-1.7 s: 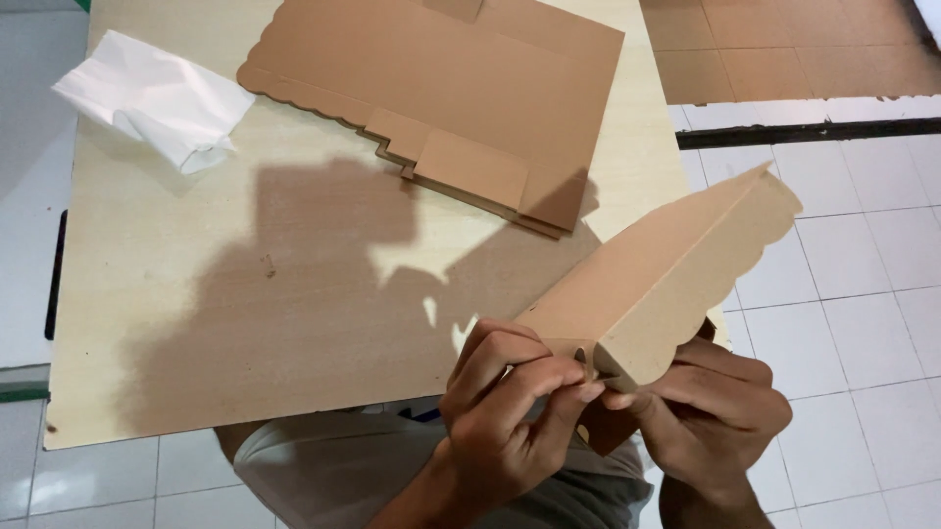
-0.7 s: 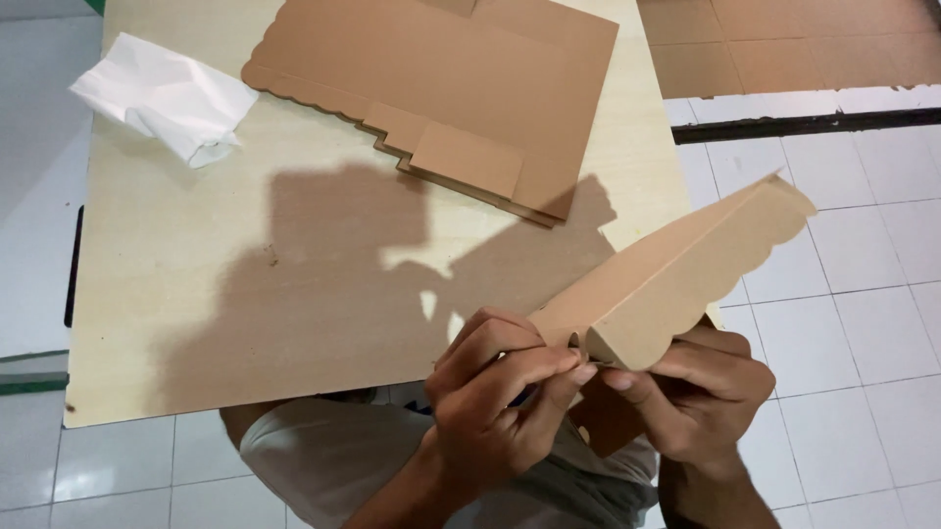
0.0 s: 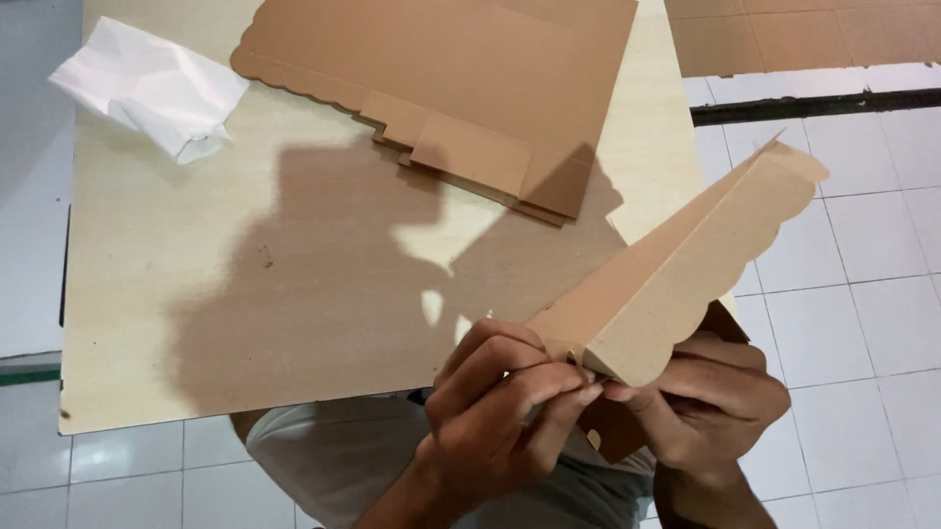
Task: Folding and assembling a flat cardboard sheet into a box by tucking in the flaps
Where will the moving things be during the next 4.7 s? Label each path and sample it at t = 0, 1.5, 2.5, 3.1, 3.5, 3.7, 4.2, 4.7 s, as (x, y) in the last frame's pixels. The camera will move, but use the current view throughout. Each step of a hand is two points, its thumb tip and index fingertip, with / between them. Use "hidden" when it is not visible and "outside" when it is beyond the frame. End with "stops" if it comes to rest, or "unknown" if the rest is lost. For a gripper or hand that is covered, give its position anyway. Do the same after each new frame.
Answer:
left hand: (590, 368)/(577, 383) (603, 391)/(594, 394) (567, 382)/(592, 395) (575, 373)/(582, 383) (602, 377)/(592, 385) (598, 379)/(593, 389) (596, 385)/(582, 403) (579, 366)/(550, 374)
right hand: (611, 373)/(618, 381) (623, 389)/(627, 402) (629, 393)/(631, 396) (623, 382)/(618, 373) (625, 387)/(619, 398) (618, 400)/(618, 398) (626, 386)/(630, 405) (602, 355)/(599, 360)

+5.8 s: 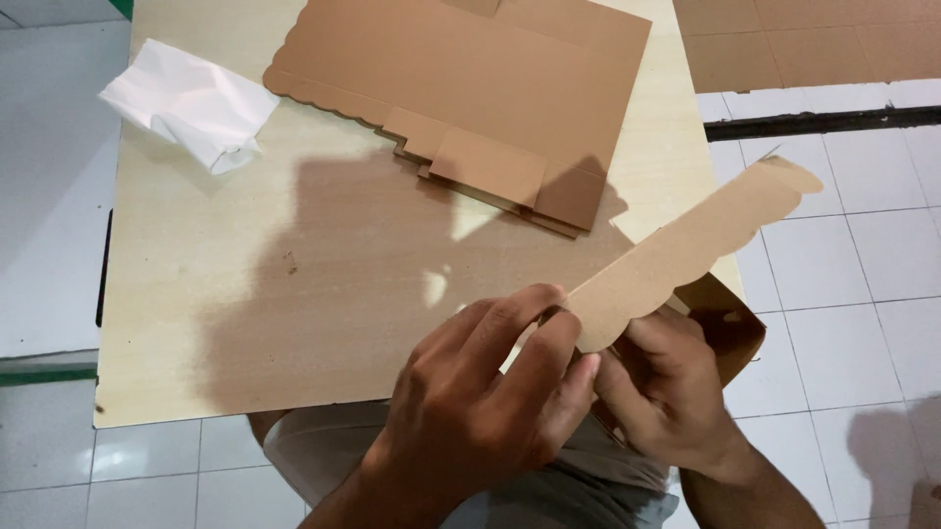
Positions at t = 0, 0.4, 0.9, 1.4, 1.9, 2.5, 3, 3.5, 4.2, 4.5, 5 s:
partly folded brown cardboard box with scalloped lid: (662, 294) (660, 284) (663, 272) (680, 281) (679, 299) (684, 327) (682, 327) (670, 318) (587, 420) (591, 428) (577, 415)
left hand: (590, 351)/(568, 332) (589, 356)/(550, 331) (594, 348)/(581, 342) (591, 336)/(593, 327) (612, 346)/(605, 344) (592, 326)/(586, 323) (588, 331)/(584, 319) (579, 321)/(572, 318) (552, 304)/(550, 301) (546, 298)/(543, 303) (534, 279)/(526, 284)
right hand: (593, 346)/(585, 348) (621, 342)/(603, 323) (643, 331)/(617, 312) (622, 332)/(621, 351) (630, 327)/(635, 345) (620, 317)/(630, 344) (622, 324)/(630, 349) (609, 322)/(632, 354) (611, 311)/(563, 263) (618, 288)/(560, 257) (598, 273)/(556, 256)

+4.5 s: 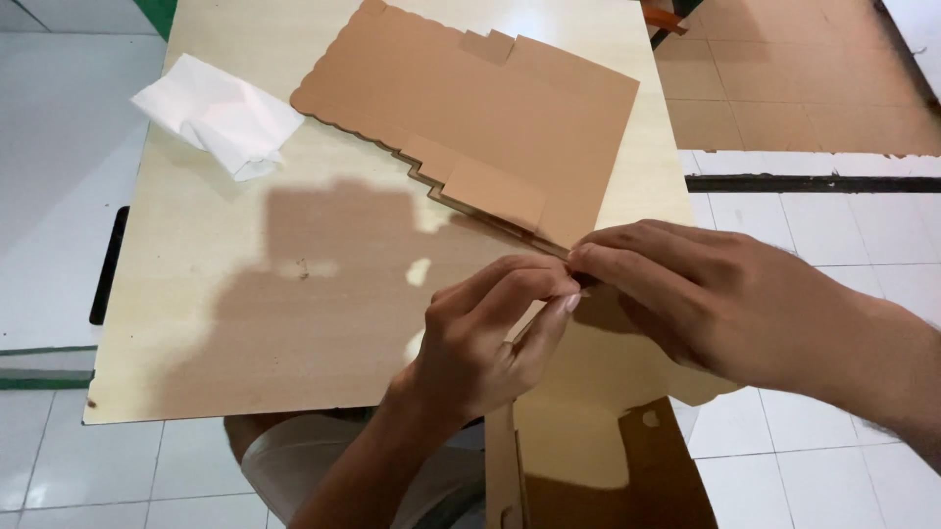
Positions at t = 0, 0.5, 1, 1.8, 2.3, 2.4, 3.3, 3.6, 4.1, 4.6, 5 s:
partly folded brown cardboard box with scalloped lid: (606, 404) (594, 391) (601, 381) (641, 375) (647, 379) (653, 381) (664, 313) (657, 310) (653, 284) (629, 274) (576, 274)
left hand: (570, 290)/(568, 293) (559, 275)/(555, 276) (563, 269)/(557, 271) (549, 294)/(552, 262) (559, 323)/(578, 291) (557, 318)/(607, 315) (576, 340)/(587, 321) (577, 300)/(593, 293) (573, 328)/(566, 310) (539, 330)/(509, 277) (486, 276)/(477, 258)
right hand: (626, 289)/(581, 258) (613, 272)/(580, 254) (597, 272)/(602, 268) (580, 295)/(581, 283) (592, 329)/(585, 350) (593, 331)/(613, 361) (597, 318)/(592, 354) (592, 317)/(594, 353) (586, 330)/(571, 352) (559, 282)/(530, 289) (506, 277)/(490, 277)

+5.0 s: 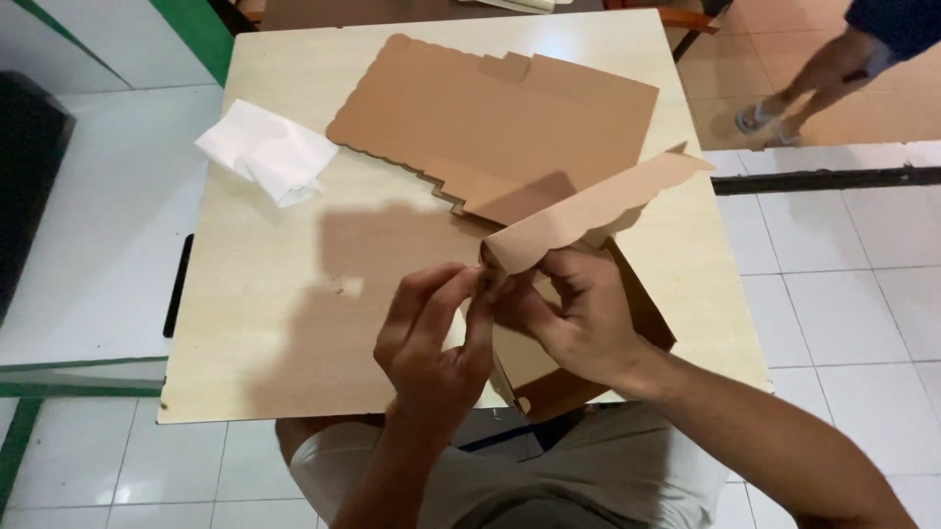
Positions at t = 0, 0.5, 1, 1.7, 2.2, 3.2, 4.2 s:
partly folded brown cardboard box with scalloped lid: (576, 279) (543, 279) (497, 265) (492, 234) (488, 242) (484, 252) (479, 241)
left hand: (492, 283)/(481, 267) (470, 275)/(462, 263) (421, 238)/(424, 239) (424, 203)/(422, 209) (413, 203)/(416, 204) (401, 218)/(409, 229) (413, 220)/(404, 225)
right hand: (512, 284)/(496, 284) (501, 268)/(491, 281) (463, 247)/(456, 244) (468, 215)/(476, 211) (445, 205)/(447, 200) (444, 222)/(441, 219) (455, 212)/(452, 220)

